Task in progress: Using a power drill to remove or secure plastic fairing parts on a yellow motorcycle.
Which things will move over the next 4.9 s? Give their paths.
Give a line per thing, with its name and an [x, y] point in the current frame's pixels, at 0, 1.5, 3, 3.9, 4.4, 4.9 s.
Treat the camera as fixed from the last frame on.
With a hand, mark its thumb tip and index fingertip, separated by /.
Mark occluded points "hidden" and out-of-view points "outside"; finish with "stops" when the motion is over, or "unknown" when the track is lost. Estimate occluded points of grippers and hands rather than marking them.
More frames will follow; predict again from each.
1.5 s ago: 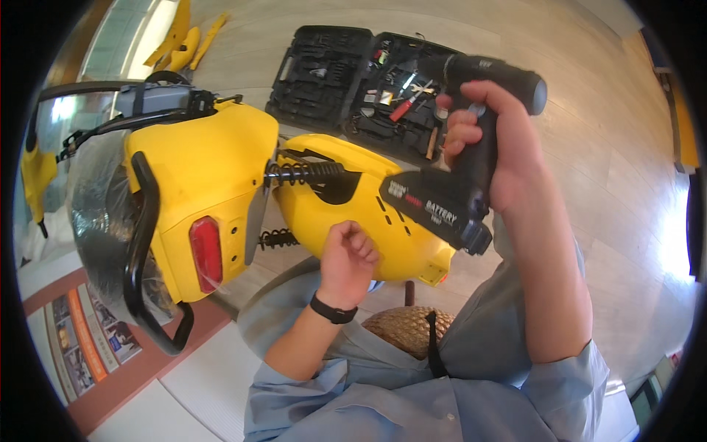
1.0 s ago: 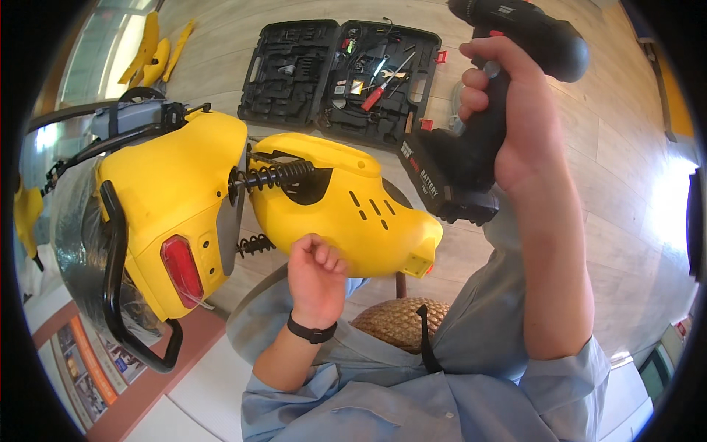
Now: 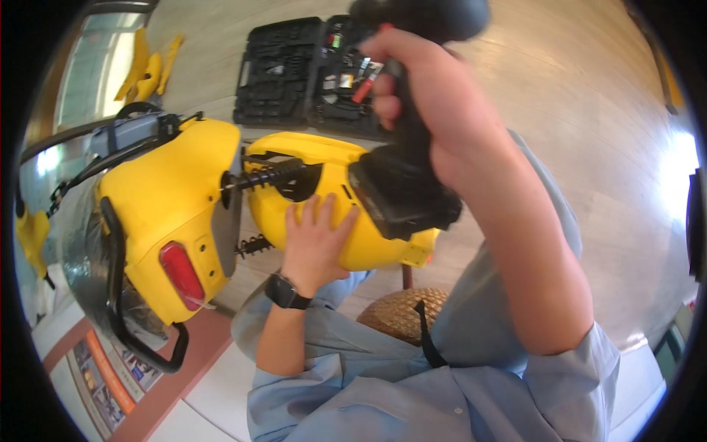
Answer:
black cordless power drill: [411, 50] [364, 79] [377, 95] [372, 138] [423, 65] [480, 84]
left hand: [342, 268]/[346, 223] [333, 213]/[320, 205] [311, 205]/[297, 207] [302, 199]/[291, 203] [303, 202]/[294, 205] [314, 220]/[302, 221]
right hand: [369, 44]/[376, 52] [344, 111]/[346, 107] [419, 133]/[423, 122] [419, 160]/[416, 143] [460, 114]/[460, 98] [501, 117]/[483, 107]

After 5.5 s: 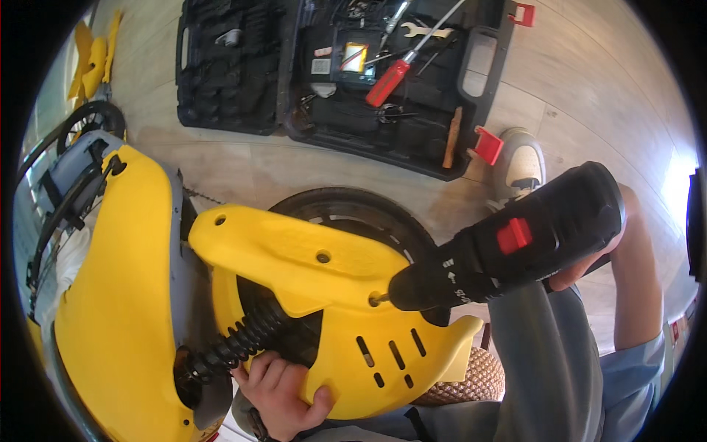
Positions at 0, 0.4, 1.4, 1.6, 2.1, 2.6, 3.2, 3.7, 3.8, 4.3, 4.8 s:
black cordless power drill: [519, 243] [419, 279] [453, 272] [456, 233] [473, 216] [486, 232] [481, 254] [641, 155] [621, 163] [611, 169] [614, 173]
woven wicker stool: [466, 379] [466, 379] [466, 379] [466, 379] [466, 379] [466, 379] [466, 379] [466, 379] [466, 379] [466, 379] [441, 384]
left hand: [325, 383]/[300, 376] [340, 385]/[314, 371] [333, 388]/[305, 369] [328, 388]/[300, 369] [327, 387]/[303, 366] [327, 391]/[300, 361] [331, 386]/[307, 370] [336, 379]/[318, 365] [325, 380]/[305, 367] [338, 372]/[314, 365] [337, 371]/[312, 366]
right hand: [553, 284]/[536, 260] [549, 267]/[523, 244] [527, 271]/[495, 261] [509, 273]/[469, 260] [515, 261]/[492, 267] [514, 276]/[473, 261] [500, 238]/[473, 177] [629, 180]/[655, 156] [610, 185]/[634, 161] [597, 213]/[620, 198] [474, 353]/[470, 340]

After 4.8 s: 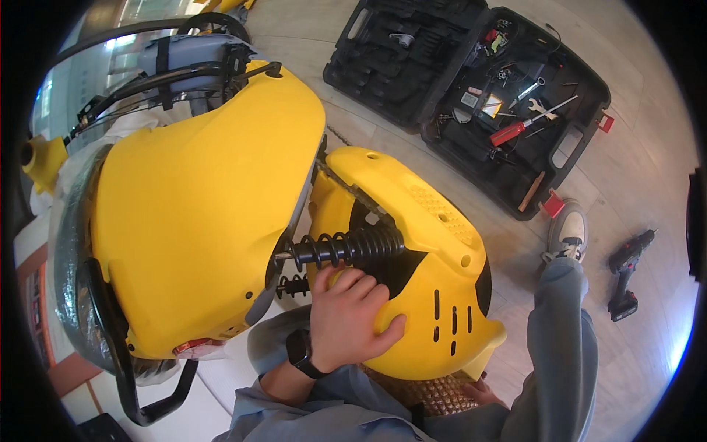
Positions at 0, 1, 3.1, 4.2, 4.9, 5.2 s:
black cordless power drill: [629, 259] [629, 259] [512, 202] [493, 190] [489, 178] [482, 173]
woven wicker stool: [433, 394] [493, 405] [504, 369] stops
left hand: [394, 318]/[377, 305] [385, 343]/[369, 315] [417, 345]/[403, 310] [410, 344]/[396, 313] [417, 341]/[402, 311] [417, 339]/[403, 311]
right hand: [462, 387]/[463, 374] [609, 388]/[620, 381] [534, 220]/[522, 220] [527, 207]/[526, 215] [525, 202]/[530, 207] [523, 199]/[530, 204]

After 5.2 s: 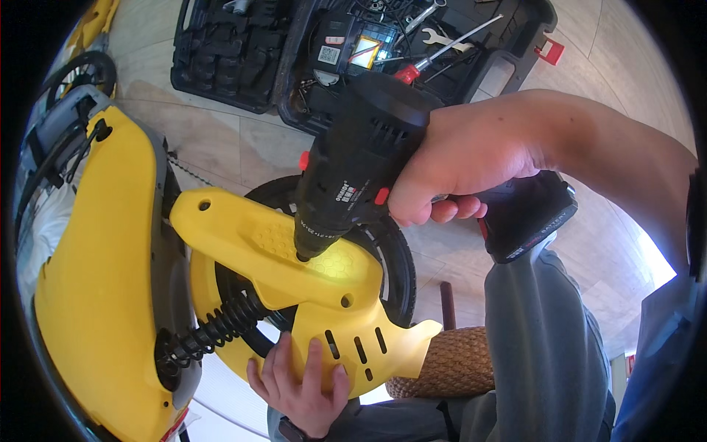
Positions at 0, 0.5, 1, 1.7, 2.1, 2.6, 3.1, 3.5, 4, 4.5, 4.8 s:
black cordless power drill: [359, 164] [366, 163] [372, 159] [367, 158] [363, 159] [374, 158] [385, 159] [448, 161] [447, 250] [432, 243] [431, 253]
left hand: [337, 369]/[312, 344] [337, 370]/[311, 345] [336, 369]/[312, 345] [312, 330]/[274, 295] [307, 282]/[276, 237] [307, 280]/[280, 248] [305, 271]/[284, 247] [298, 253]/[291, 246] [299, 248]/[292, 244] [305, 248]/[295, 239] [307, 261]/[303, 254]
right hand: [412, 225]/[429, 223] [415, 227]/[434, 224] [421, 221]/[432, 219] [418, 208]/[428, 208] [418, 210]/[424, 211] [423, 211]/[428, 214] [434, 209]/[424, 216] [495, 217]/[477, 219] [481, 279]/[447, 263] [463, 283]/[446, 258] [468, 281]/[443, 261]

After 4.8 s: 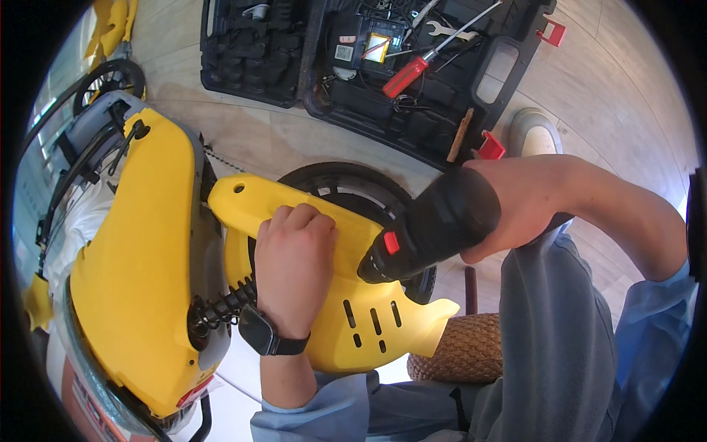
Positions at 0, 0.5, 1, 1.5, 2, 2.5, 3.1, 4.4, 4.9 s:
black cordless power drill: [433, 227] [422, 228] [427, 218] [430, 207] [423, 202] [421, 198] [436, 193] [270, 110] [241, 110]
left hand: [326, 236]/[323, 230] [355, 348]/[343, 317] [368, 341]/[352, 312] [370, 342]/[356, 313] [371, 339]/[355, 310] [370, 342]/[353, 313] [375, 338]/[360, 312] [378, 334]/[366, 314] [379, 336]/[367, 313]
right hand: [466, 253]/[446, 236] [462, 245]/[442, 230] [464, 248]/[443, 248] [455, 250]/[387, 239] [476, 248]/[480, 247] [468, 239]/[478, 237] [478, 231]/[478, 232] [300, 147]/[315, 151] [289, 137]/[304, 135]

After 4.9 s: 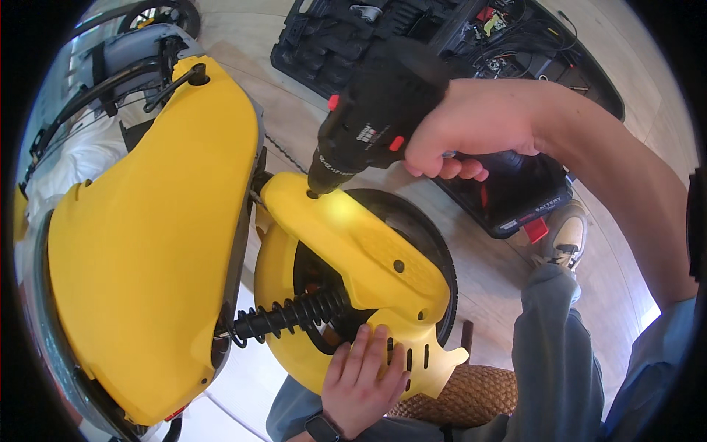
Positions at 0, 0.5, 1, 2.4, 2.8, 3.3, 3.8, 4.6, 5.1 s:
black cordless power drill: [381, 116] [379, 111] [383, 112] [396, 109] [406, 118] [528, 108] [637, 213] [612, 250] [552, 293]
left hand: [405, 373]/[400, 350] [407, 374]/[399, 351] [407, 373]/[400, 351] [405, 371]/[399, 348] [400, 364]/[395, 344] [362, 291]/[402, 252] [319, 238]/[362, 206] [325, 234]/[366, 209] [330, 231]/[374, 202]
right hand: [431, 171]/[439, 174] [424, 168]/[436, 173] [424, 166]/[442, 176] [437, 164]/[438, 173] [442, 175]/[432, 185] [548, 177]/[522, 175] [629, 262]/[615, 236] [609, 264]/[617, 247] [565, 323]/[559, 283]

